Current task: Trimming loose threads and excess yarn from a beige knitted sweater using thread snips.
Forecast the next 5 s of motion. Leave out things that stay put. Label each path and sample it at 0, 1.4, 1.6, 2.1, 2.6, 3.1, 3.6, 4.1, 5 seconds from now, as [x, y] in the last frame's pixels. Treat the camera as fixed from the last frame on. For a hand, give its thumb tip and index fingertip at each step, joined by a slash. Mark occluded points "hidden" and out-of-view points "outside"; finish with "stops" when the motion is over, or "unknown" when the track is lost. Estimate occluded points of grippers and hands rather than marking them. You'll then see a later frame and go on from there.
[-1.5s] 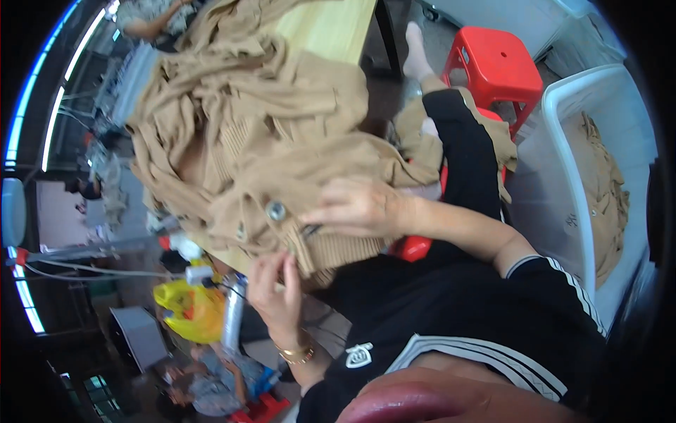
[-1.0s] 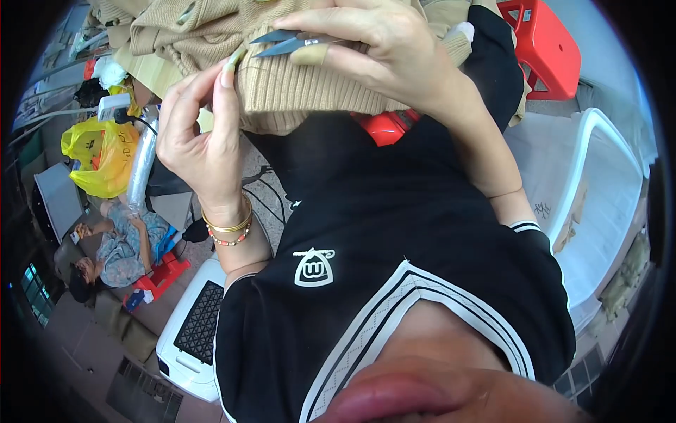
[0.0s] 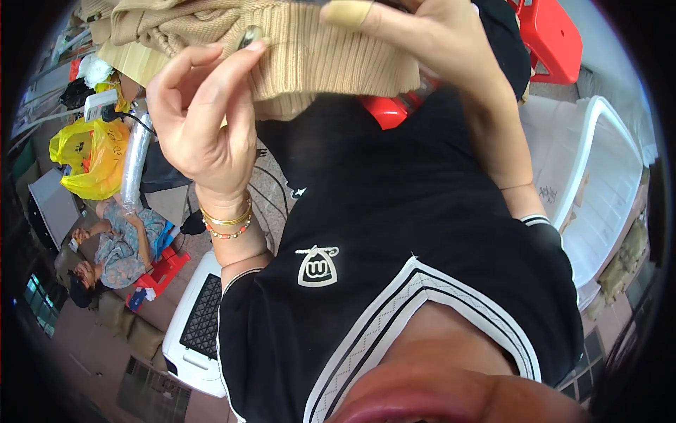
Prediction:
metal thread snips: [322, 3] hidden hidden [417, 27] [402, 26] [583, 117] [480, 29] [492, 35] [487, 26]
beige knitted sweater with buttons: [301, 48] [313, 38] [313, 38] [315, 33] [302, 37] [380, 46] [336, 6] outside outside
left hand: [245, 66]/[246, 41] [296, 56]/[293, 40] [254, 90]/[248, 83] [270, 62]/[246, 40] [223, 61]/[230, 46] outside [175, 5]/outside unknown
right hand: [323, 19]/outside [419, 35]/outside [408, 26]/outside [412, 50]/[395, 8] [389, 53]/outside [547, 145]/[543, 126] [467, 31]/[450, 25] [490, 23]/[473, 12] [475, 21]/[460, 13]

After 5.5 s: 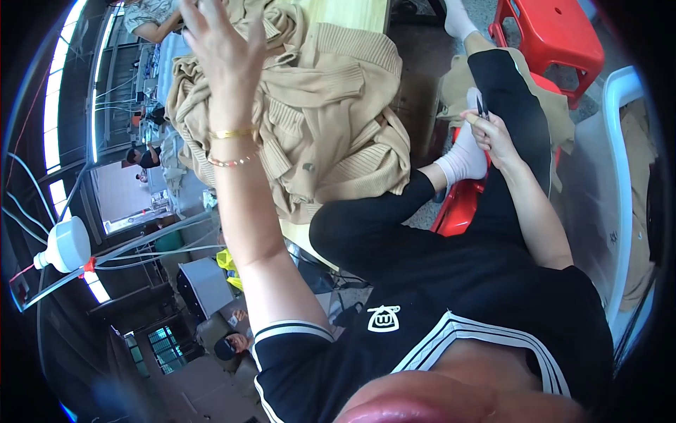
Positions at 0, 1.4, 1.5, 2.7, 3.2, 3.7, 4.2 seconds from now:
metal thread snips: [482, 108] [475, 116] [476, 117] [469, 125] stops
beige knitted sweater with buttons: [195, 111] [195, 111] [195, 111] [199, 130] [212, 124] [227, 145] [277, 188]
left hand: [261, 13]/outside [305, 102]/[289, 85] [305, 102]/[289, 85] [196, 166]/[194, 155] [222, 136]/[201, 128] [243, 151]/[234, 144] [295, 218]/[293, 195]
right hand: [470, 118]/[463, 118] [462, 123]/[457, 126] [462, 124]/[457, 126] [456, 137]/[457, 138] [457, 135]/[458, 136] [464, 137]/[463, 136] [463, 136]/[462, 137]

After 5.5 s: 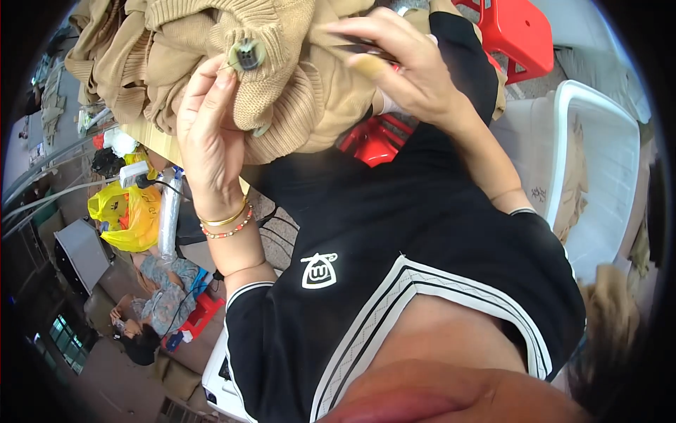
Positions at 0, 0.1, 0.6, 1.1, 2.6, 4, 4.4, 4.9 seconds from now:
metal thread snips: [361, 45] [324, 54] [294, 57] [283, 56] [321, 15] [309, 49] [316, 50] [317, 53]
beige knitted sweater with buttons: [248, 74] [252, 78] [257, 82] [262, 80] [264, 72] [275, 75] stops
right hand: [350, 63]/[332, 29] [324, 73]/[303, 34] [304, 59]/[278, 32] [295, 72]/[274, 34] [323, 33]/outside [314, 57]/[291, 28] stops

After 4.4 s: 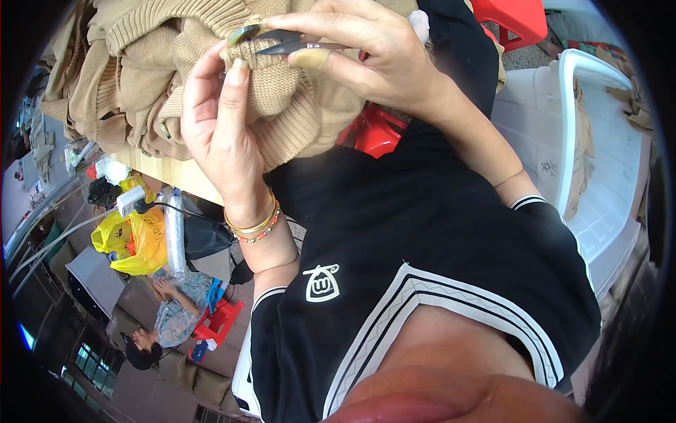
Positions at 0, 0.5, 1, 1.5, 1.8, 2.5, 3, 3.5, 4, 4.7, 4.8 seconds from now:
metal thread snips: [296, 42] [297, 45] [298, 44] [294, 42] [296, 43] [297, 39] [314, 1] hidden hidden [242, 78] [240, 84]
beige knitted sweater with buttons: [254, 79] [255, 82] [255, 80] [257, 80] [259, 81] [262, 78] [266, 90] [250, 80] [240, 100] [244, 127] [247, 129]
left hand: [230, 70]/[221, 42] [233, 67]/[221, 40] [237, 69]/[227, 41] [236, 70]/[225, 42] [235, 70]/[225, 42] [242, 66]/[227, 38] [219, 56]/[230, 19] [204, 84]/[204, 45] [201, 128]/[195, 104] [199, 121]/[193, 122] [204, 123]/[196, 124]
right hand: [298, 52]/[264, 20] [299, 54]/[267, 19] [295, 56]/[259, 21] [292, 59]/[259, 17] [295, 59]/[263, 18] [296, 52]/[272, 19] [271, 36]/[261, 26] outside [252, 23]/[249, 11] [247, 89]/[209, 66] [249, 95]/[209, 71]

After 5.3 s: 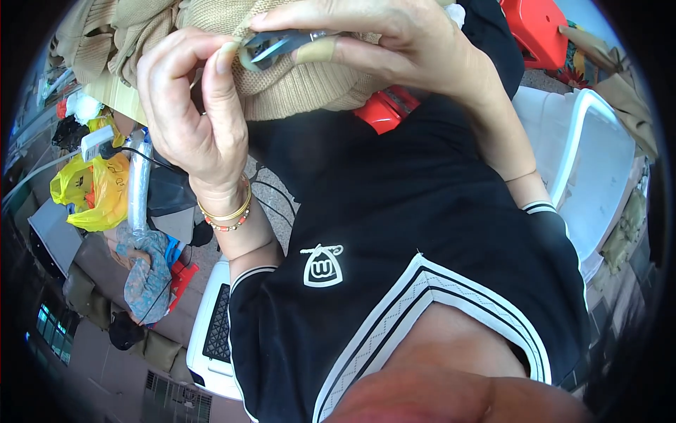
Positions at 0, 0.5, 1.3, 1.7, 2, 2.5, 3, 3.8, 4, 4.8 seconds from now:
metal thread snips: [296, 40] [304, 42] [310, 80] [303, 79] [301, 78] [310, 67] [310, 66] hidden hidden [317, 22]
beige knitted sweater with buttons: [275, 69] [261, 63] [261, 71] [262, 59] [256, 57] [265, 50] [264, 43] [264, 48] [284, 50] [279, 49]
left hand: [233, 44]/[219, 40] [248, 85]/[236, 76] [270, 100]/[258, 94] [262, 81]/[251, 76] [264, 71]/[255, 66] [257, 71]/[251, 62] [259, 63]/[252, 53] [155, 69]/[172, 59] [164, 76]/[177, 32] [256, 60]/[239, 36]
right hand: [315, 50]/[268, 5] [314, 50]/[269, 20] [344, 68]/[301, 54] [345, 62]/[303, 44] [344, 58]/[307, 39] [352, 70]/[308, 40] [353, 78]/[310, 46] outside unknown

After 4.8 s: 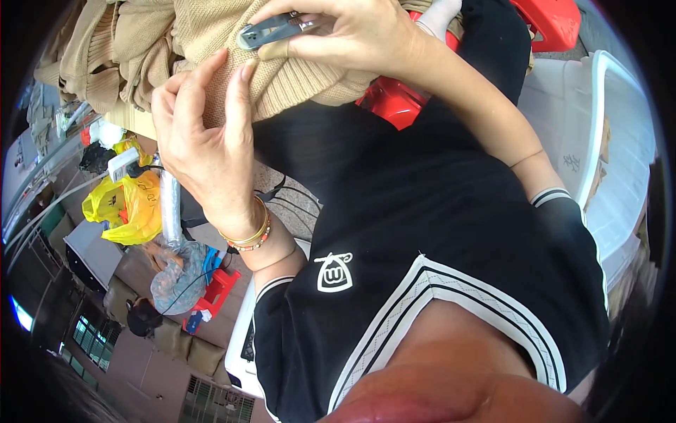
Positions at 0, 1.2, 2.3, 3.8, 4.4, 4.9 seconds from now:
metal thread snips: [285, 25] [278, 14] [285, 23] [273, 26] [290, 22] [322, 33]
beige knitted sweater with buttons: [259, 58] [264, 44] [263, 56] [260, 54] [248, 73] [257, 67]
left hand: [243, 72]/[221, 54] [242, 40]/[230, 38] [221, 37]/[213, 46] [235, 48]/[220, 52] [187, 137]/[187, 110] [175, 91]/[181, 66]
right hand: [278, 45]/[258, 15] [290, 22]/[262, 9] [302, 23]/outside [283, 30]/[274, 11] [283, 32]/[272, 6] [294, 79]/[260, 37]

